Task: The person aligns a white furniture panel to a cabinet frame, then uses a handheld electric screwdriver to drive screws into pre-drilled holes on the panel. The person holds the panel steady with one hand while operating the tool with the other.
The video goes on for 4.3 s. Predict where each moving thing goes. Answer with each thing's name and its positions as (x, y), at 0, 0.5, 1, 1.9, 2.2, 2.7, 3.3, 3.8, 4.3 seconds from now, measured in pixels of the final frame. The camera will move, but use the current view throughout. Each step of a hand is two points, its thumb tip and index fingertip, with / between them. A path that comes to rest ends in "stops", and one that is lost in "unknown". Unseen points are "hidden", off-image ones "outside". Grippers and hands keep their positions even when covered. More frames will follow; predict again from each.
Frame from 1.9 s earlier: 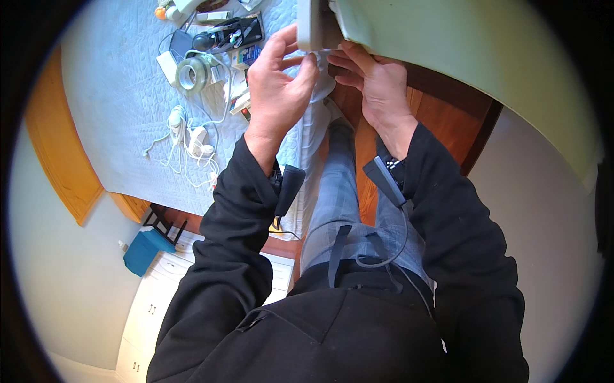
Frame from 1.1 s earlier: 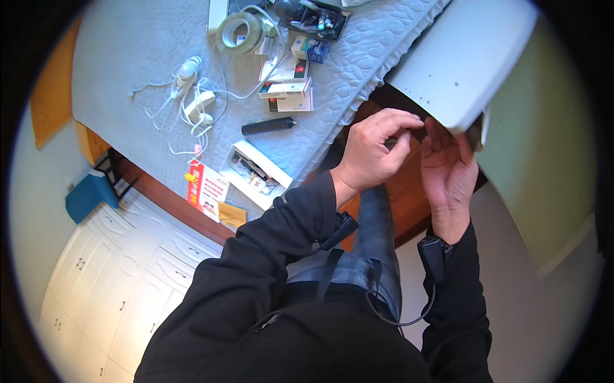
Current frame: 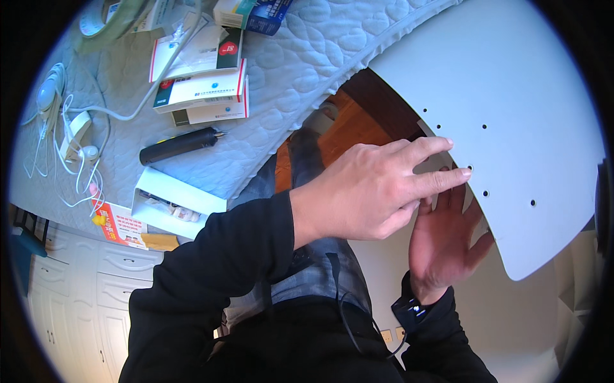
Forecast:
white furniture panel with drilled holes: (504, 120) (498, 113) (503, 128) (529, 202) (534, 214) (540, 185) (566, 145) (583, 131) (578, 119)
left hand: (405, 193)/(467, 175) (396, 190)/(468, 177) (397, 189)/(464, 176) (466, 272)/(495, 184) (497, 277)/(513, 182) (505, 240)/(508, 172) (498, 248)/(519, 183) (494, 250)/(518, 187) (494, 250)/(517, 187)
right hand: (500, 240)/(482, 175) (480, 249)/(487, 201) (459, 245)/(476, 178) (497, 231)/(471, 186) (506, 215)/(490, 182) (496, 197)/(490, 174) (502, 200)/(486, 159) (497, 199)/(477, 154) (495, 199)/(476, 157)

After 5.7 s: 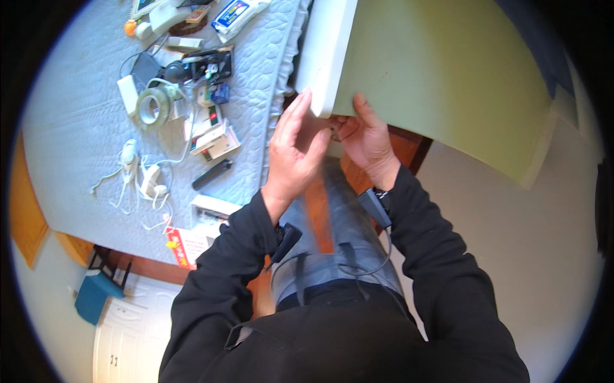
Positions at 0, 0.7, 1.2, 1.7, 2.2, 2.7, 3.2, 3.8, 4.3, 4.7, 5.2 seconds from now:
white furniture panel with drilled holes: (326, 48) (303, 67) (330, 63) stops
left hand: (328, 133)/(310, 93) (324, 134)/(311, 90) (305, 114)/(306, 97) (298, 102)/(286, 82) (293, 261)/(295, 246) (294, 250)/(293, 244) stops
right hand: (361, 94)/(340, 87) (359, 92)/(332, 92) (362, 127)/(346, 121) (355, 190)/(351, 189) (345, 221)/(342, 218) (353, 217)/(347, 215) (339, 216)/(335, 214) (336, 214)/(332, 212) stops

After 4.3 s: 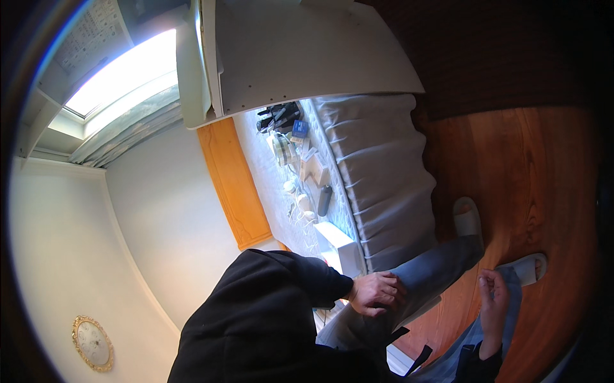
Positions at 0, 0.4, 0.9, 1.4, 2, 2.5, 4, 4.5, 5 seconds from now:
black electric screwdriver: (324, 201) (324, 201) (324, 201) (324, 201) (324, 201) (324, 201) (337, 199) (330, 222) (264, 289)
white organizer box with small items: (339, 247) (339, 247) (339, 247) (339, 247) (339, 247) (339, 247) (349, 247) (351, 248) (319, 250)
left hand: (384, 311)/(394, 307) (387, 311)/(398, 307) (388, 312)/(398, 307) (389, 312)/(398, 307) (394, 324)/(401, 317) (405, 331)/(409, 322) (365, 264)/(375, 262) (361, 263)/(371, 262) (358, 309)/(364, 301)
right hand: (483, 278)/(481, 274) (480, 279)/(479, 274) (480, 279)/(478, 275) (481, 279)/(479, 275) (485, 287)/(484, 283) (492, 329)/(497, 322) (348, 194)/(344, 186) (338, 231)/(349, 216) (266, 296)/(273, 278)

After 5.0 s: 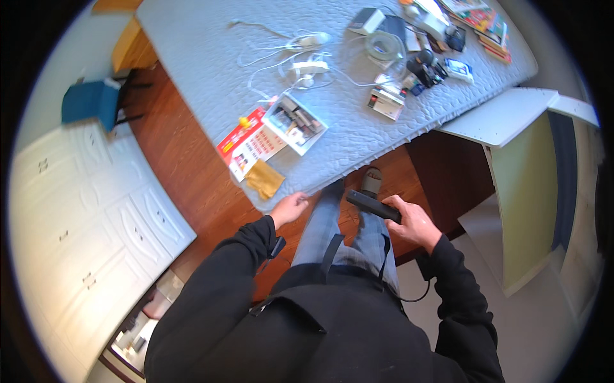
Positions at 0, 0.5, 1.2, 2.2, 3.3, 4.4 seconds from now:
black electric screwdriver: (374, 206) (417, 251) (468, 264) (491, 280) (481, 275) (477, 271)
left hand: (305, 202)/(304, 194) (302, 242)/(300, 238) (295, 222)/(294, 215) (300, 216)/(299, 209) (302, 237)/(300, 231) (305, 230)/(303, 224)
right hand: (389, 221)/(389, 205) (437, 256)/(435, 237) (475, 221)/(471, 221) (508, 269)/(495, 243) (489, 278)/(482, 244) (483, 273)/(480, 242)

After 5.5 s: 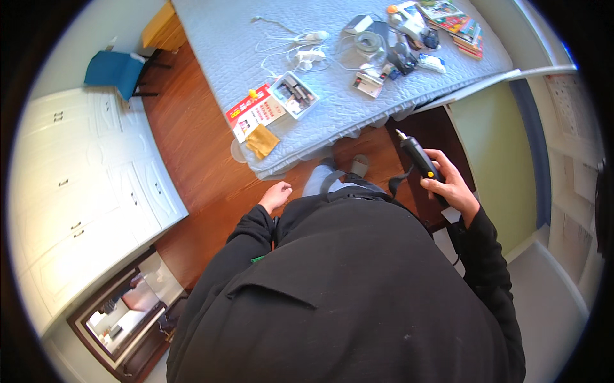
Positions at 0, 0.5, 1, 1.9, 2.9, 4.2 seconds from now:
black electric screwdriver: (423, 166) (425, 168) (431, 181) (405, 160) (393, 147) (395, 134)
left hand: (291, 189)/(289, 186) (286, 184)/(285, 181) (291, 168)/(290, 166) (283, 146)/(283, 145) (283, 129)/(283, 128) (282, 126)/(282, 126)
right hand: (423, 182)/(419, 155) (425, 189)/(424, 160) (428, 195)/(431, 170) (397, 170)/(408, 153) (386, 157)/(398, 144) (388, 144)/(400, 132)

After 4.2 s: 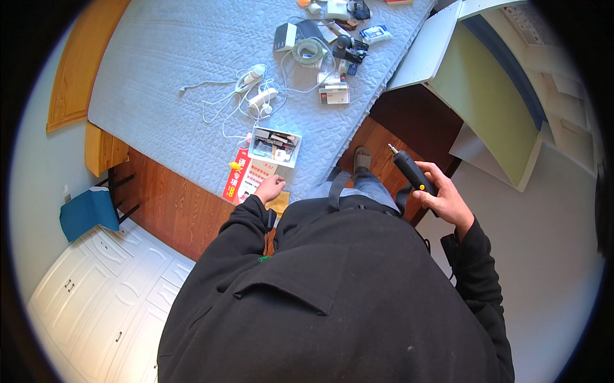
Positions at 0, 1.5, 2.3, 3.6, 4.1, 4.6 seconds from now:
black electric screwdriver: (414, 176) (426, 181) (429, 183) (426, 193) stops
left hand: (284, 182)/(282, 179) outside outside (287, 170)/(284, 168) (273, 182)/(271, 179) (282, 181)/(280, 178)
right hand: (415, 194)/(415, 166) (427, 204)/(428, 173) (428, 205)/(429, 175) (425, 212)/(427, 186) stops

